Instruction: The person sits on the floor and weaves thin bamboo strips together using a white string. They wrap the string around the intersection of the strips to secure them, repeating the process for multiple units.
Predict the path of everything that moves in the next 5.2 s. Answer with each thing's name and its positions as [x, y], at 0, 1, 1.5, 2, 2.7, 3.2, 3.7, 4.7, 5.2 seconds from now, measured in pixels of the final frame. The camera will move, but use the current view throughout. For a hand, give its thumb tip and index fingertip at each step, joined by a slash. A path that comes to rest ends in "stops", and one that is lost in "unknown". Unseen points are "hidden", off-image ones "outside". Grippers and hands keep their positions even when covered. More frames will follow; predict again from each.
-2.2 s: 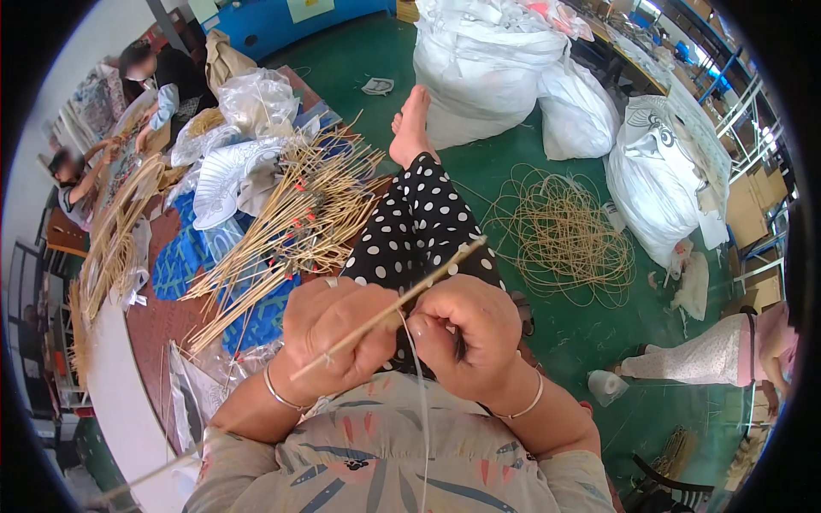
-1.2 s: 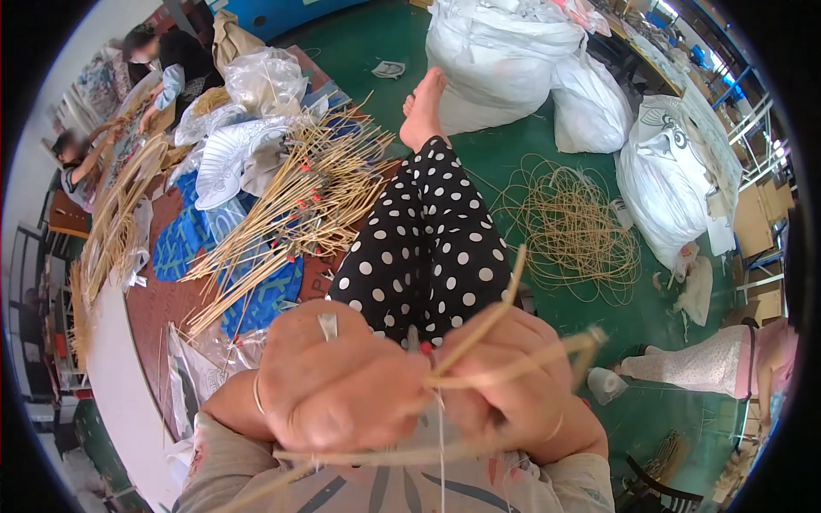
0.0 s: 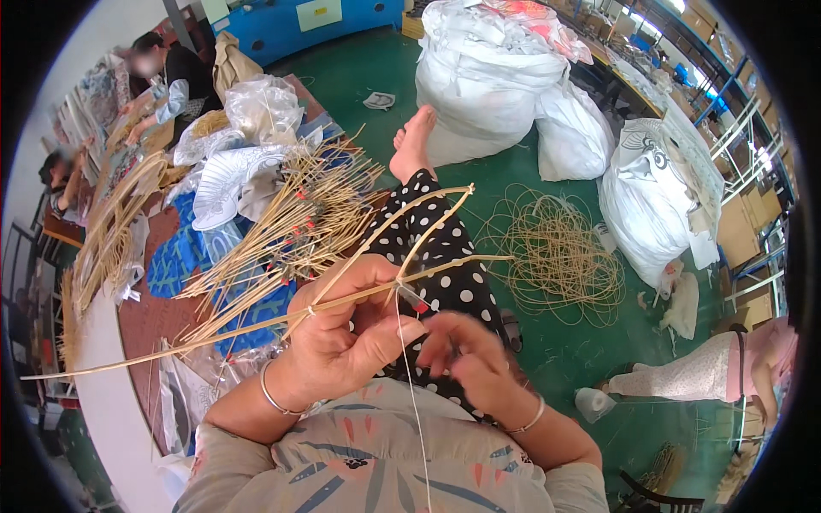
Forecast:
bamboo strip frame: [391, 285] [391, 275] [395, 284] [370, 274] [241, 301] [152, 371] stops
black thread snips: [454, 351] [437, 287] [430, 289] [382, 313] [345, 330] [386, 325] hidden hidden hidden
metal clip with red tip: [413, 300] [418, 289] [417, 294] [385, 298] [333, 340] hidden hidden hidden hidden
left hand: [416, 324]/[401, 282] [416, 323]/[401, 273] [418, 328]/[404, 280] [344, 276]/[359, 265] [228, 286]/[242, 293] [144, 332]/[151, 335] [188, 350]/[191, 357] [281, 254]/[278, 252] [283, 250]/[282, 253]
right hand: [440, 353]/[427, 339] [424, 308]/[453, 279] [415, 305]/[439, 277] [382, 315]/[378, 292] [338, 348]/[336, 324] [375, 340]/[375, 327] [378, 348]/[380, 344] [383, 351]/[385, 352] [384, 348]/[386, 350]

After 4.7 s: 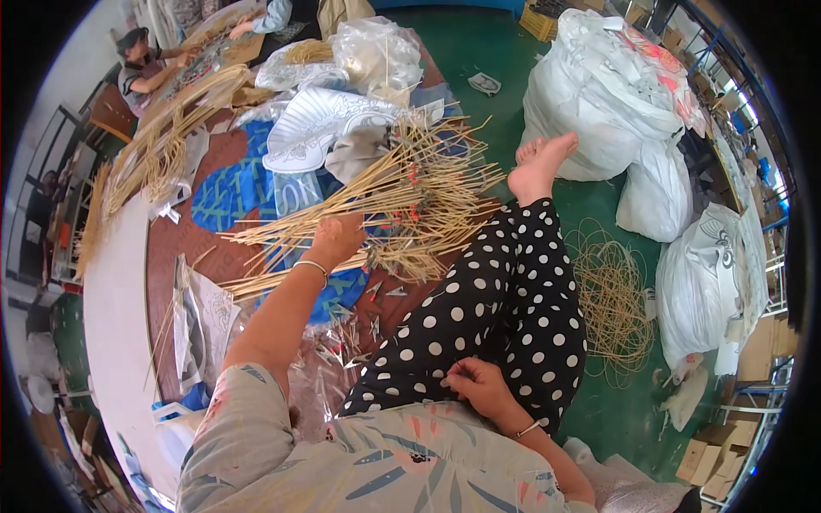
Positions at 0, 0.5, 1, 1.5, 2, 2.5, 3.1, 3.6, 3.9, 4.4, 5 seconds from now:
bamboo strip frame: hidden [375, 214] [379, 212] [493, 237] [570, 336] [574, 384] [558, 465] [578, 497] [595, 475] [569, 483] [519, 497]
black thread snips: hidden hidden hidden [592, 336] [644, 382] [593, 425] [682, 476] [577, 436] [634, 477] outside outside
metal clip with red tip: hidden hidden [377, 201] [454, 218] [561, 299] [566, 350] [569, 448] [586, 475] [576, 461] [566, 476] [551, 480]
metal clip with red tip: hidden hidden [442, 214] [577, 244] [624, 370] [612, 391] hidden hidden hidden [602, 452] hidden
left hand: [363, 231]/[358, 226] [366, 226]/[362, 228] [365, 221]/[364, 218] [416, 259]/[422, 255] [477, 423]/[488, 411] [567, 416]/[573, 403] [544, 474]/[548, 465] [560, 509]/[585, 492] [570, 490]/[596, 484] [550, 492]/[563, 492] [499, 499]/[524, 490]
right hand: [450, 379]/[450, 379] [452, 376]/[451, 377] [452, 374]/[452, 376] [562, 333]/[561, 315] [632, 377]/[613, 363] [612, 401]/[596, 388] [637, 496]/[635, 490] [556, 452]/[549, 448] [628, 467]/[644, 453] [569, 495]/[581, 495] [548, 509]/[560, 501]

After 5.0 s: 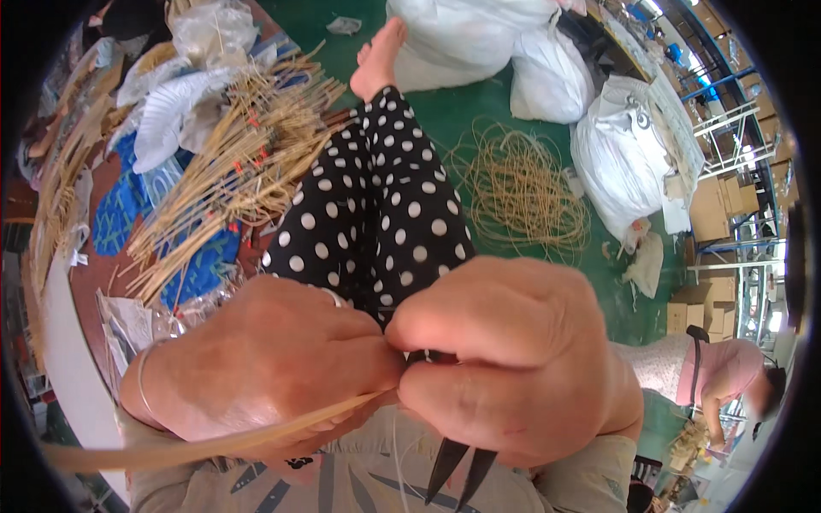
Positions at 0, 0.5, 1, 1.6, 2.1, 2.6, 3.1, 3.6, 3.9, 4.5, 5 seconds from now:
bamboo strip frame: [385, 391] [375, 456] [385, 421] [373, 409] [303, 240] [217, 188] [409, 410] [364, 206] [356, 215] [387, 410] [347, 198]
black thread snips: [462, 462] [443, 368] [408, 304] [363, 332] [564, 482] [461, 420] hidden hidden hidden [468, 491] [419, 282]
white string: [398, 462] [420, 467] [400, 468] [386, 463] [310, 388] [350, 442] [415, 512] [369, 338] [417, 383] [413, 470] [353, 345]
metal clip with red tip: [430, 357] [436, 382] [441, 404] [424, 424] [253, 217] [185, 142] [335, 485] [344, 207] [326, 202] [354, 479] [317, 175]
metal clip with red tip: hidden hidden hidden hidden hidden hidden [543, 257] [515, 262] [499, 265] [475, 269] [469, 217]
left hand: [361, 399]/[381, 376] [387, 425]/[411, 407] [376, 410]/[393, 399] [352, 405]/[375, 388] [255, 269]/[260, 254] [204, 178]/[207, 170] [346, 442]/[354, 410] [355, 229]/[359, 211] [346, 245]/[336, 225] [361, 428]/[334, 409] [335, 218]/[336, 204]
right hand: [429, 401]/[426, 381] [447, 404]/[447, 394] [421, 377]/[414, 372] [370, 374]/[363, 374] [562, 495]/[524, 498] [421, 451]/[444, 419] [452, 470]/[482, 451] [372, 225]/[379, 223] [346, 462]/[359, 435] [373, 400]/[395, 383] [350, 265]/[374, 237]

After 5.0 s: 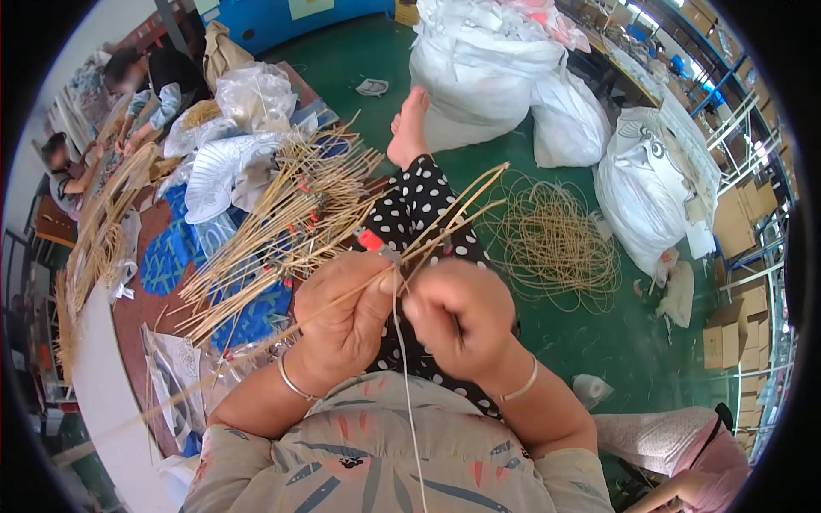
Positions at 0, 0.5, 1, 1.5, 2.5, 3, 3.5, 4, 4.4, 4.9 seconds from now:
bamboo strip frame: [400, 263] [425, 281] [414, 262] [375, 255] [386, 282] [385, 285] [383, 297] [405, 320] [423, 339] [447, 363]
black thread snips: [455, 323] [452, 303] [444, 278] [530, 267] [492, 308] [490, 329] [561, 274] [576, 444] [560, 386] [538, 325]
white string: [405, 372] [411, 398] [420, 379] hidden hidden hidden hidden hidden hidden [496, 424]
metal clip with red tip: [378, 246] [376, 277] [387, 243] [322, 232] [312, 255] [304, 246] [286, 227] [363, 428] [361, 367] [361, 276]
metal clip with red tip: [485, 274] [482, 249] [479, 229] [461, 255] [444, 285] [442, 301] [444, 330] hidden hidden hidden
left hand: [392, 278]/[392, 267] [401, 317]/[415, 286] [398, 288]/[406, 257] [319, 286]/[352, 247] [421, 288]/[422, 269] [422, 299]/[427, 275] [427, 321]/[431, 291] [448, 444]/[471, 419] [444, 463]/[466, 444] [485, 394]/[489, 357]
right hand: [403, 313]/[422, 291] [423, 320]/[462, 286] [421, 284]/[443, 259] [496, 274]/[487, 234] [448, 303]/[453, 273] [439, 324]/[451, 288] [521, 289]/[516, 280] [536, 470]/[506, 463] outside [490, 363]/[497, 349]

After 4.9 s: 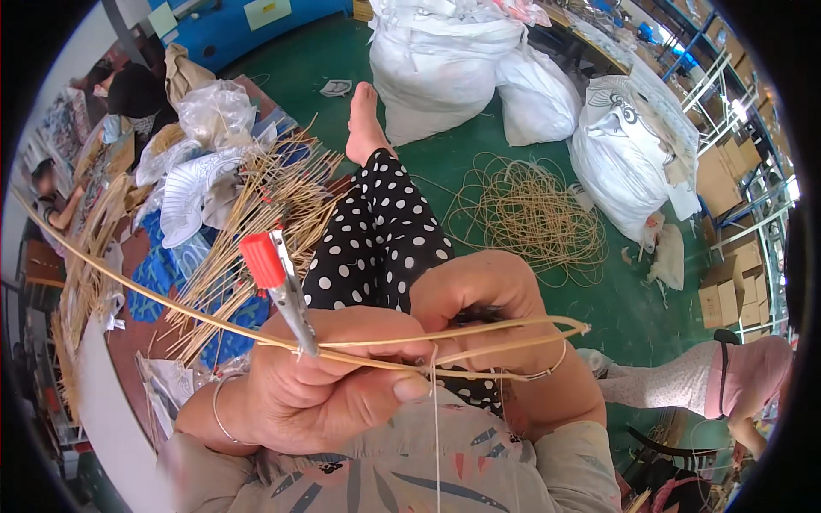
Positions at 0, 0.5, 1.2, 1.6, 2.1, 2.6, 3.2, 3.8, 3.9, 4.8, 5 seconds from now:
bamboo strip frame: [372, 363] [351, 349] [335, 328] [342, 320] [340, 325] [347, 352] [357, 348] [377, 351] [384, 355] [375, 347] [371, 332]
black thread snips: [477, 314] [470, 303] [477, 298] [453, 288] [463, 305] [467, 349] [603, 332] [509, 295] [493, 293] [475, 300] [463, 299]
white string: [436, 423] [416, 418] [401, 396] [397, 401] [404, 402] [401, 388] [395, 404] [427, 412] [433, 415] [423, 415] [415, 411]
metal clip with red tip: [278, 285] [232, 279] [227, 271] [249, 244] [245, 256] [231, 403] [286, 285] [340, 267] [347, 277] [317, 273] [316, 259]
metal clip with red tip: hidden hidden [392, 344] [393, 355] [390, 351] hidden hidden hidden hidden [407, 382] [410, 371]
left hand: [415, 393]/[420, 354] [391, 378]/[414, 334] [373, 352]/[389, 307] [387, 342]/[395, 282] [383, 347]/[389, 332] [382, 337]/[366, 311] [391, 372]/[399, 350] [409, 386]/[420, 367] [414, 379]/[424, 360] [417, 372]/[406, 350] [413, 357]/[403, 343]
right hand: [428, 359]/[435, 344] [415, 331]/[406, 286] [414, 317]/[410, 290] [409, 322]/[381, 279] [392, 317]/[395, 320] [405, 359]/[406, 352] [548, 396]/[530, 328] [450, 330]/[448, 324] [436, 323]/[442, 321] [413, 324]/[426, 320] [411, 315]/[420, 309]

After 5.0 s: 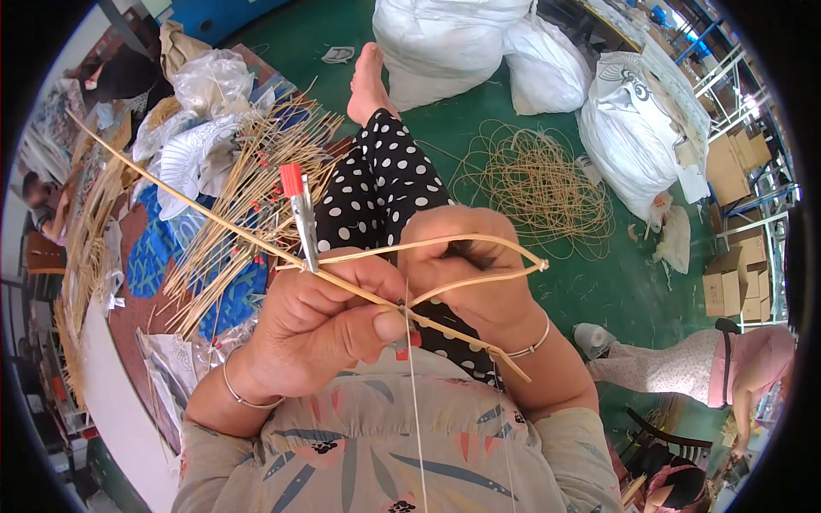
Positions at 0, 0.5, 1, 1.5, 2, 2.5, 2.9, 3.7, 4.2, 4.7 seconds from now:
bamboo strip frame: [363, 294] [348, 307] [278, 287] [309, 310] [330, 315] [332, 322] [315, 307] [342, 204] [376, 385] [373, 303]
black thread snips: [468, 259] [474, 277] [454, 306] [459, 278] [450, 283] [442, 325] [486, 355] [423, 324] [513, 428] [447, 332]
white string: [413, 385] [408, 386] [352, 369] [380, 372] [377, 377] [375, 380] [360, 377] [378, 383] [429, 431] [390, 373]
metal clip with red tip: [300, 212] [263, 234] [172, 240] [186, 320] [213, 377] [239, 384] [208, 346] [265, 246] [258, 333] [263, 439]
metal clip with red tip: [407, 340] [402, 336] [361, 313] hidden hidden hidden hidden hidden [364, 314] [357, 264]
left hand: [409, 323]/[400, 307] [388, 328]/[400, 303] [311, 304]/[331, 258] [351, 309]/[355, 276] [362, 303]/[356, 287] [366, 304]/[353, 275] [350, 306]/[343, 281] [344, 219]/[347, 200] [376, 381]/[363, 355] [364, 307]/[366, 270]
right hand: [409, 276]/[419, 270] [420, 308]/[414, 308] [409, 338]/[389, 296] [397, 296]/[384, 263] [387, 284]/[381, 259] [381, 296]/[384, 293] [414, 384]/[406, 380] [371, 337]/[375, 341] [408, 422]/[424, 368] [389, 298]/[386, 288]

